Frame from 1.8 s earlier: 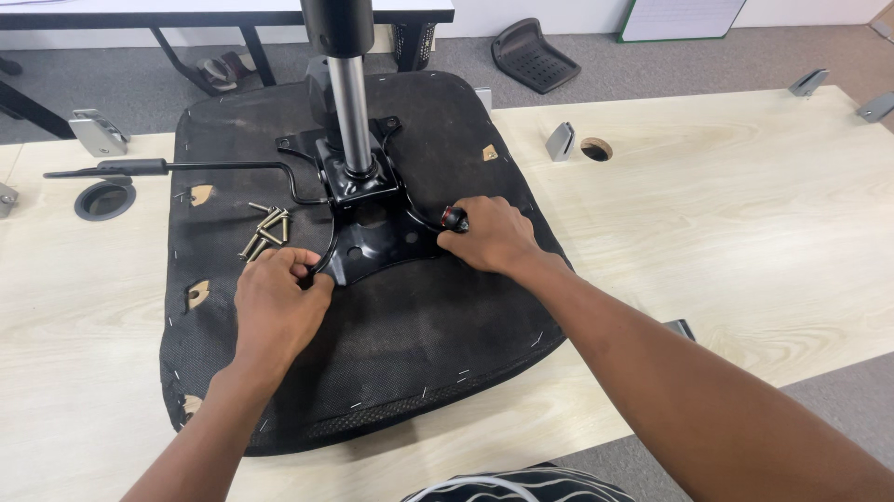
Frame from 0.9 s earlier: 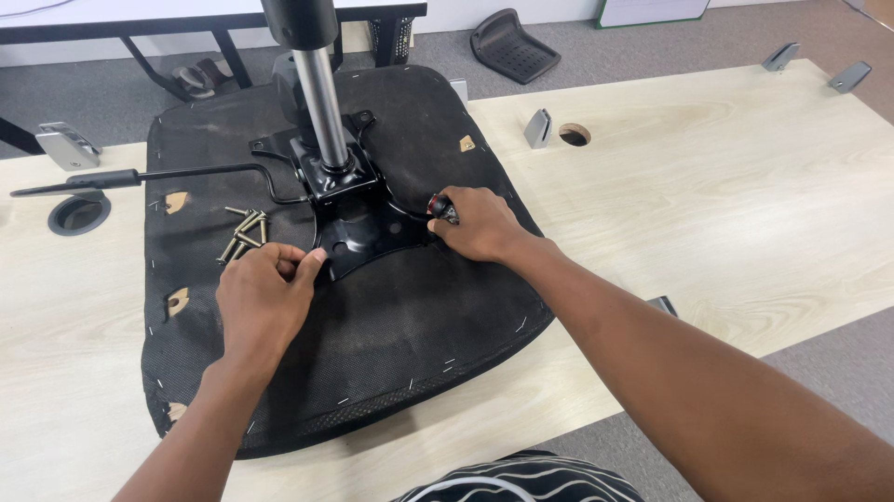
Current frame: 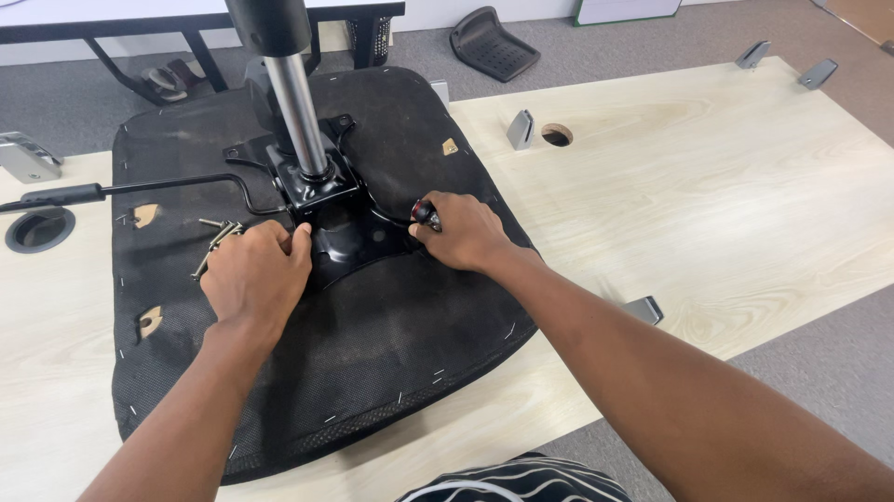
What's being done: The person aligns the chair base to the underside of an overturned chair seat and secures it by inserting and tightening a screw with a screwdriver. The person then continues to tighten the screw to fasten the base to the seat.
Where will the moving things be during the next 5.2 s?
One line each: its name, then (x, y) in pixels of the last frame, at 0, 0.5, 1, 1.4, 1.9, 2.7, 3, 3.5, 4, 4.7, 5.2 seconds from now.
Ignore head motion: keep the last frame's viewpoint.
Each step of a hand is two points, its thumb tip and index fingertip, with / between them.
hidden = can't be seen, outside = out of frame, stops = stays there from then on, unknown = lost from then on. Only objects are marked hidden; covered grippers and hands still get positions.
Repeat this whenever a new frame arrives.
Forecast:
left hand: (306, 231)/(287, 256) (299, 227)/(289, 257) (297, 231)/(290, 263) (300, 234)/(288, 264) (293, 238)/(281, 254) (297, 239)/(287, 259) (298, 240)/(287, 260) (276, 270)/(272, 267) (274, 288)/(274, 284) (273, 283)/(268, 284) (271, 279)/(264, 281)
right hand: (415, 233)/(425, 221) (412, 229)/(422, 217) (418, 227)/(422, 226) (431, 231)/(421, 215) (432, 248)/(414, 228) (415, 241)/(414, 230) (413, 239)/(412, 227) (416, 242)/(412, 235) (416, 248)/(413, 236) stops

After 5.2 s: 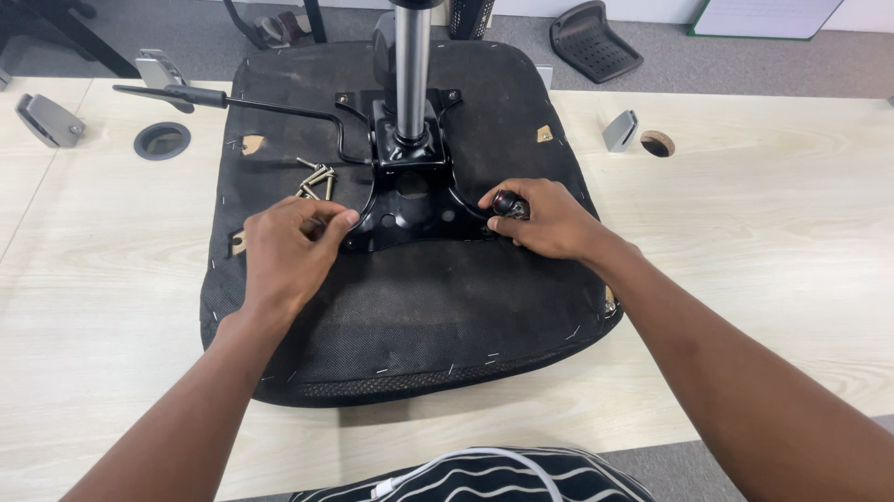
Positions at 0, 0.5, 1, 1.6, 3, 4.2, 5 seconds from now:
black chair base with metal column: (409, 138) (409, 139) (410, 137) (412, 137) (382, 137) stops
red and black screwdriver: (510, 206) (509, 207) (511, 207) (514, 203) (528, 171) (368, 112) (344, 130)
left hand: (350, 219)/(342, 219) (287, 141)/(266, 105) (284, 146)/(274, 125) (321, 185)/(293, 179) (349, 229)/(350, 215) (345, 238)/(344, 225) (345, 244)/(338, 229)
right hand: (490, 224)/(486, 208) (489, 225)/(488, 208) (490, 225)/(490, 207) (491, 222)/(492, 207) (474, 128)/(474, 123) (370, 84)/(365, 27) (338, 110)/(339, 54)

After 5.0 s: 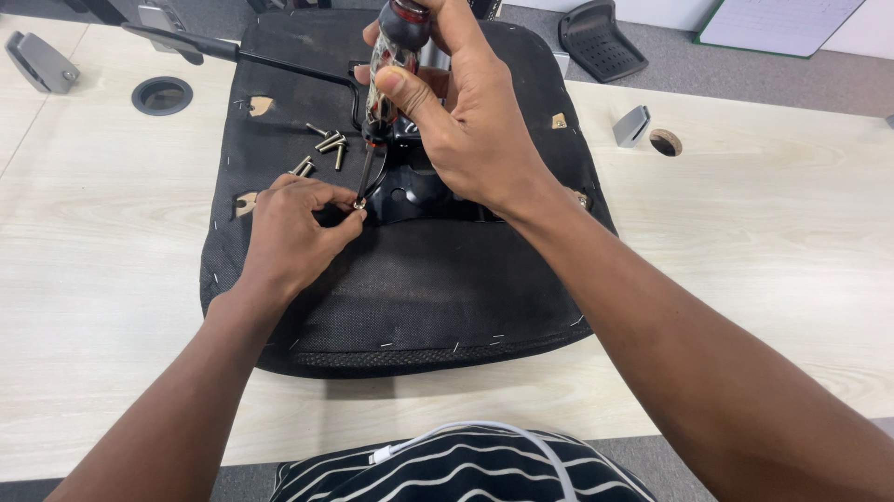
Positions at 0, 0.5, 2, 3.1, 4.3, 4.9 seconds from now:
red and black screwdriver: (384, 98) (364, 94) (300, 75) (298, 81) (279, 73) (267, 62)
right hand: (381, 77)/(388, 19) (373, 61)/outside (314, 50)/outside (305, 63)/outside (286, 40)/outside (281, 37)/outside

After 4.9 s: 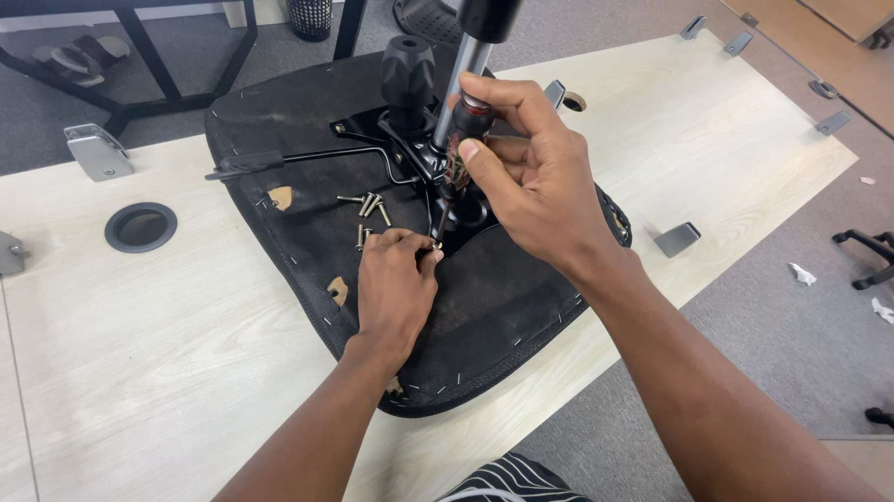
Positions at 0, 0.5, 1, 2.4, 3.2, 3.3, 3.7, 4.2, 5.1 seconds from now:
red and black screwdriver: (458, 167) (459, 166) (462, 159) (478, 169) (477, 174) stops
right hand: (467, 146)/(465, 82) (471, 149)/(469, 81) (469, 149)/(471, 77) (494, 157)/(490, 89) (489, 165)/(490, 101) (506, 166)/(497, 105) (494, 166)/(497, 109) (494, 161)/(509, 106) (500, 165)/(512, 128)

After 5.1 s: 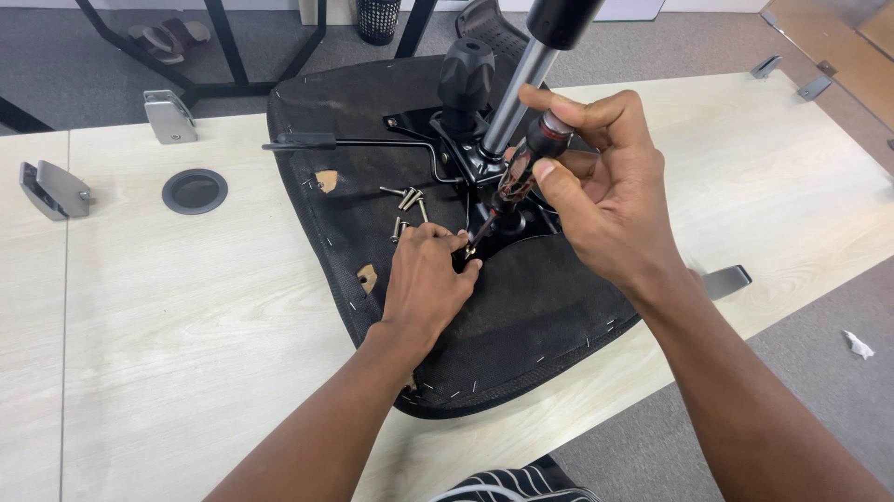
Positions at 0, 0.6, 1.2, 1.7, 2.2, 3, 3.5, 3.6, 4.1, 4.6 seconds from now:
right hand: (548, 169)/(566, 133) (529, 161)/(544, 108) (544, 161)/(574, 84) (555, 146)/(566, 97) (557, 163)/(561, 108) (548, 161)/(556, 103) (557, 158)/(562, 106) (558, 158)/(563, 106) (559, 159)/(555, 110) (544, 174)/(544, 116)

